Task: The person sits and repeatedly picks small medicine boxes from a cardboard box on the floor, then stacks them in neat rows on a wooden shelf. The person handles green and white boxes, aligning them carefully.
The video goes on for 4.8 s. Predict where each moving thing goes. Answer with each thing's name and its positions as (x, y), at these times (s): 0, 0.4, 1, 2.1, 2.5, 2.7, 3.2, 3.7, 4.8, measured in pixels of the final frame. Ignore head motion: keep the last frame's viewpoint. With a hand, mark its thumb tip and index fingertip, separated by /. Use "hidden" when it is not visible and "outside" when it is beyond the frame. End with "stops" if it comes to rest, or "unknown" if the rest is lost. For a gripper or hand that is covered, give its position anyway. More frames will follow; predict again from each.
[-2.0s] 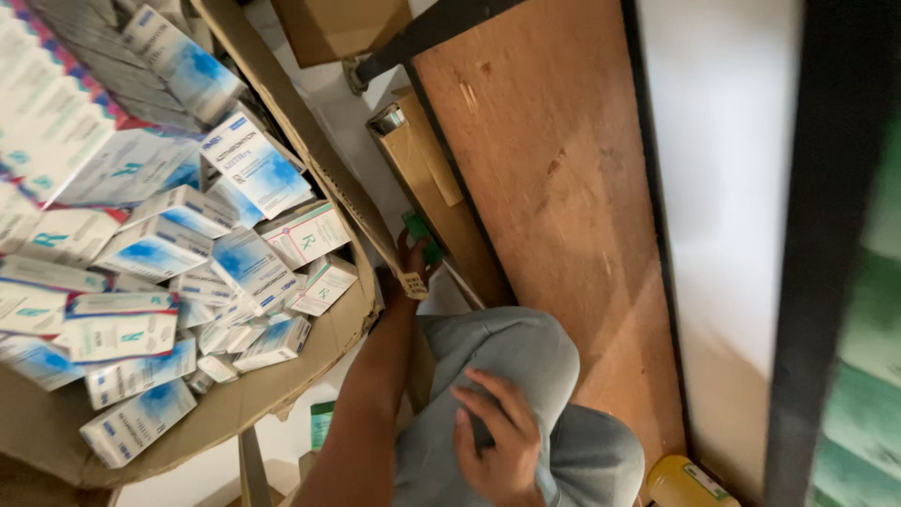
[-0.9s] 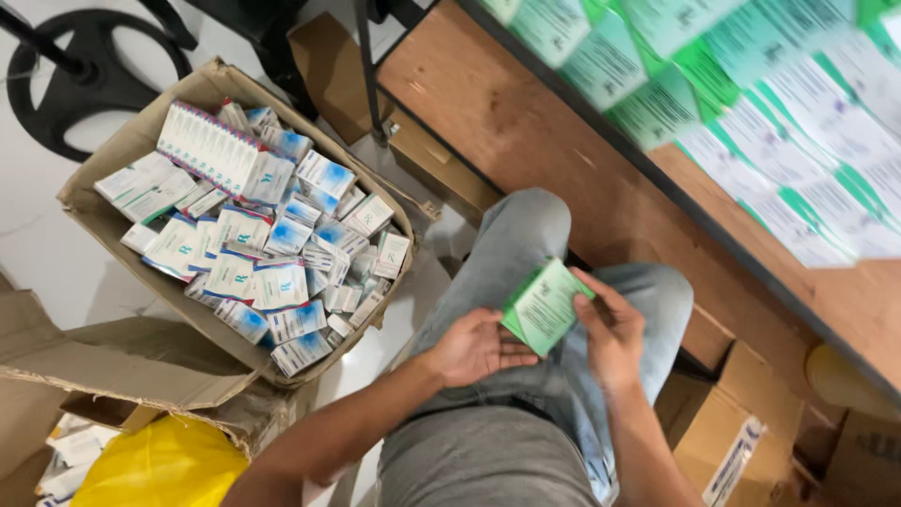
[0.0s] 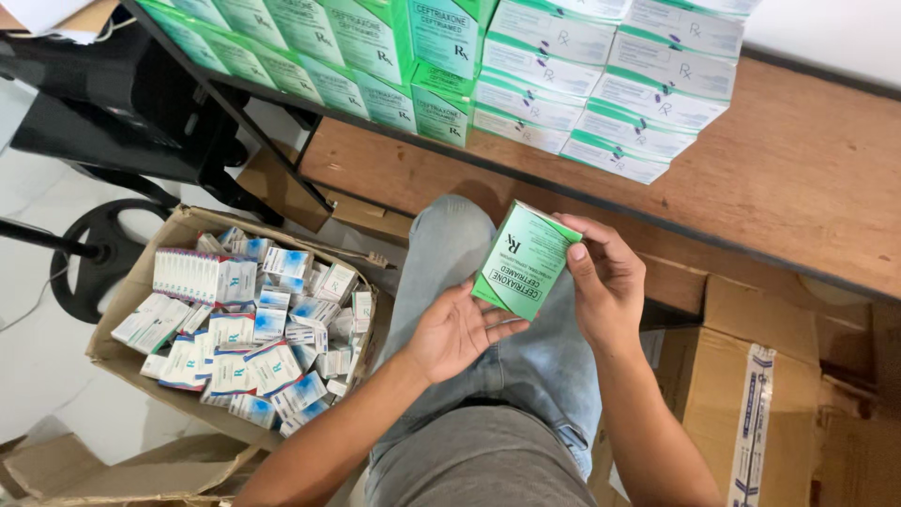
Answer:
green Ceftriaxone medicine box: (527, 261) (519, 238) (471, 238) (411, 218) (417, 115) (417, 50) (414, 43) (406, 46) (405, 34)
left hand: (466, 276)/(511, 273) (451, 259)/(478, 243) (449, 274)/(425, 235) (399, 229)/(362, 182) (393, 159)/(357, 109) (375, 110)/(332, 56) (395, 103)/(357, 51) (399, 99)/(367, 60) (395, 111)/(339, 45)
right hand: (571, 248)/(567, 222) (566, 232)/(565, 203) (507, 262)/(525, 209) (436, 247)/(435, 187) (442, 147)/(441, 83) (440, 87)/(449, 16) (429, 78)/(461, 3) (418, 78)/(439, 17) (428, 72)/outside

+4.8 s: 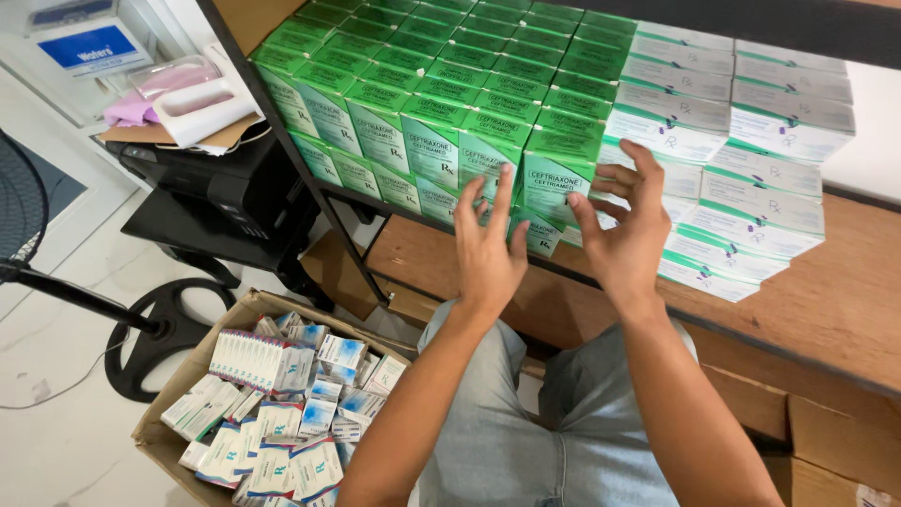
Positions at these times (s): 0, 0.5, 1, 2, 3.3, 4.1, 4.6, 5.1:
white Rx box with green stripe: (191, 401) (191, 401) (191, 401) (191, 401) (191, 401) (191, 401) (214, 371) (202, 371)
white Rx box with green stripe: (211, 413) (211, 413) (211, 413) (211, 413) (211, 413) (211, 413) (238, 380) (268, 372)
open cardboard carton of medicine boxes: (282, 411) (282, 411) (282, 411) (282, 411) (293, 404) (303, 381) stops
left hand: (526, 222)/(504, 167) (529, 221)/(532, 172) (518, 222)/(523, 175) (389, 340)/(355, 312) (421, 456)/(426, 459) (327, 402)/(325, 406) (231, 380)/(202, 406) (209, 396)/(175, 416)
right hand: (570, 197)/(627, 143) (577, 192)/(630, 172) (566, 203)/(615, 176) (381, 353)/(364, 311) (336, 367)/(326, 342) (325, 380)/(316, 356) (310, 387)/(299, 360) (311, 392)/(306, 367)

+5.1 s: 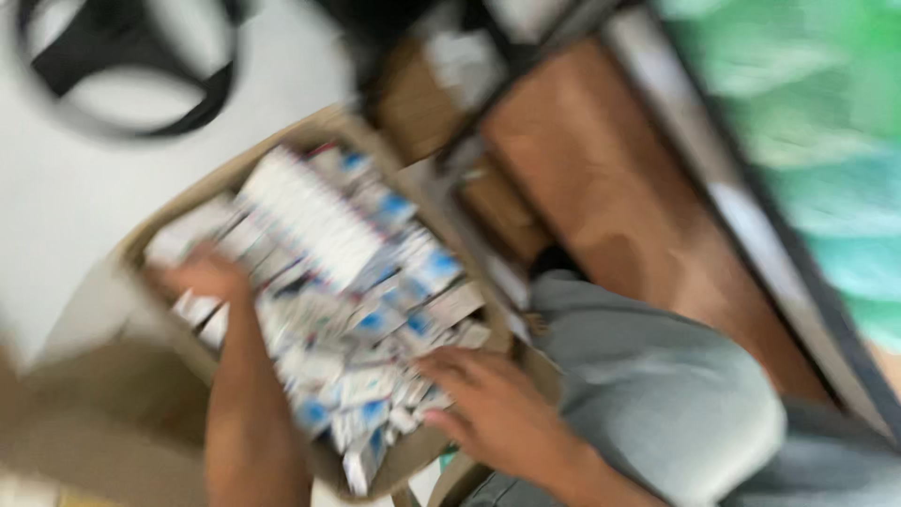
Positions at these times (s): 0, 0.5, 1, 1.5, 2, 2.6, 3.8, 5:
white Rx box with green stripe: (190, 235) (365, 343) outside hidden hidden outside outside outside
white Rx box with green stripe: (335, 321) (522, 458) outside hidden outside outside hidden outside
left hand: (179, 236)/(122, 253) (229, 224)/(141, 214) outside/(638, 447) outside outside outside outside outside
right hand: (430, 419)/(420, 364) (469, 458)/(458, 406) outside outside outside outside outside outside

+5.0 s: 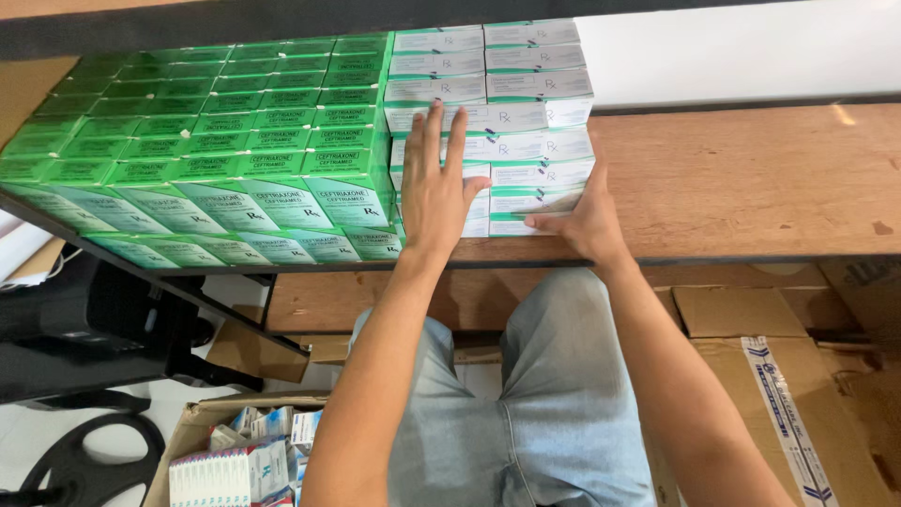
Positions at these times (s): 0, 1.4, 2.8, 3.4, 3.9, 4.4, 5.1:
left hand: (487, 186)/(463, 119) (487, 232)/(476, 195) (488, 234)/(480, 198) (508, 250)/(503, 211) (518, 259)/(510, 217) stops
right hand: (525, 220)/(592, 136) (537, 226)/(570, 180) (564, 198)/(578, 176) (571, 186)/(588, 159) (577, 182)/(586, 159) (562, 193)/(578, 166) (569, 190)/(588, 157)

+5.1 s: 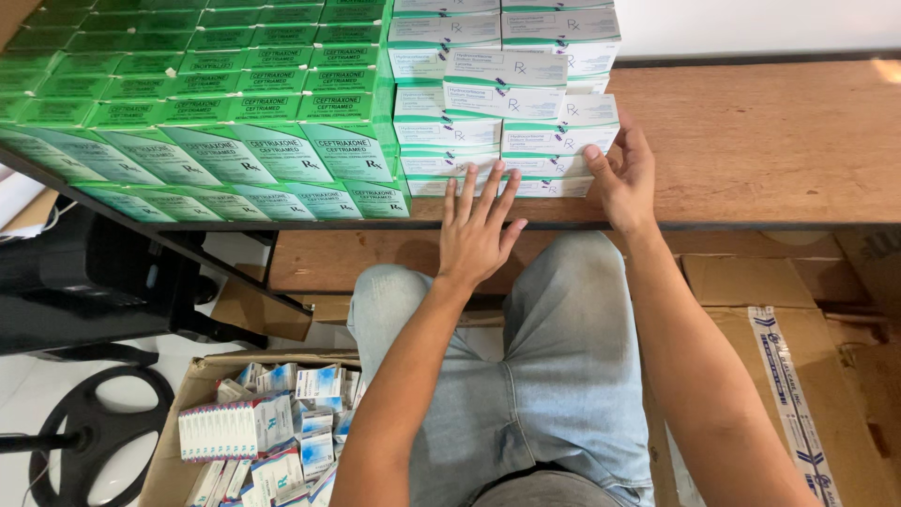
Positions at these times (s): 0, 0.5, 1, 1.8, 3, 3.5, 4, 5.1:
left hand: (525, 222)/(516, 176) (529, 226)/(519, 178) (527, 222)/(512, 175) (519, 213)/(509, 168) (507, 208)/(502, 173) (508, 211)/(501, 175) stops
right hand: (584, 150)/(605, 113) (585, 138)/(611, 102) (562, 145)/(613, 97) (544, 176)/(586, 128) (556, 178)/(596, 141) (555, 180)/(594, 139) (612, 129)/(656, 106) (542, 99)/(543, 66)

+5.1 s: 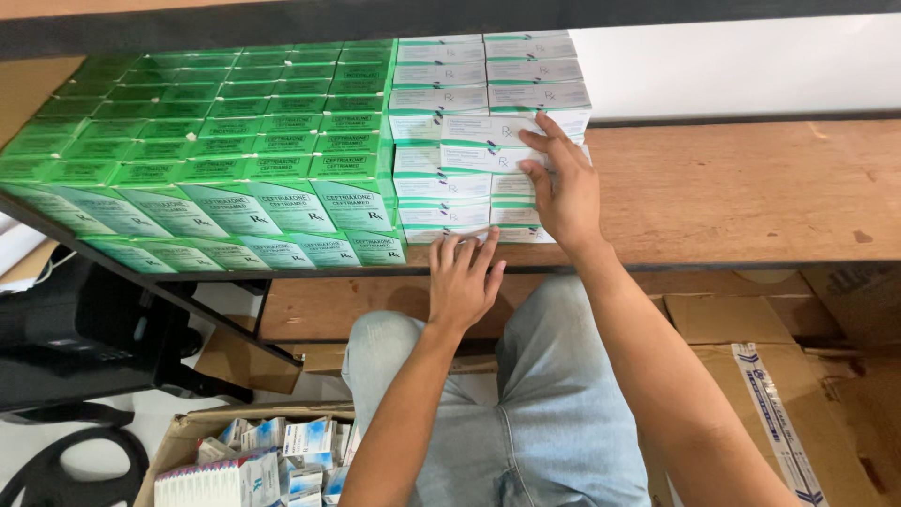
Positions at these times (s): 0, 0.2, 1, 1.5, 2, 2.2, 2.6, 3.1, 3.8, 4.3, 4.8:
left hand: (502, 263)/(494, 229) (501, 263)/(494, 229) (502, 266)/(485, 229) (504, 268)/(493, 233) (510, 274)/(493, 234) (509, 272)/(491, 233) (506, 272)/(493, 234) (486, 254)/(462, 215) (486, 254)/(461, 215) (477, 250)/(458, 229) (475, 250)/(458, 230)
right hand: (526, 163)/(526, 136) (526, 159)/(521, 132) (480, 162)/(474, 133) (489, 168)/(483, 138) (489, 164)/(485, 134) (487, 167)/(483, 135) (479, 199)/(489, 142) (526, 218)/(585, 179) (523, 213)/(552, 205) (521, 231)/(561, 201) (519, 224)/(568, 190)

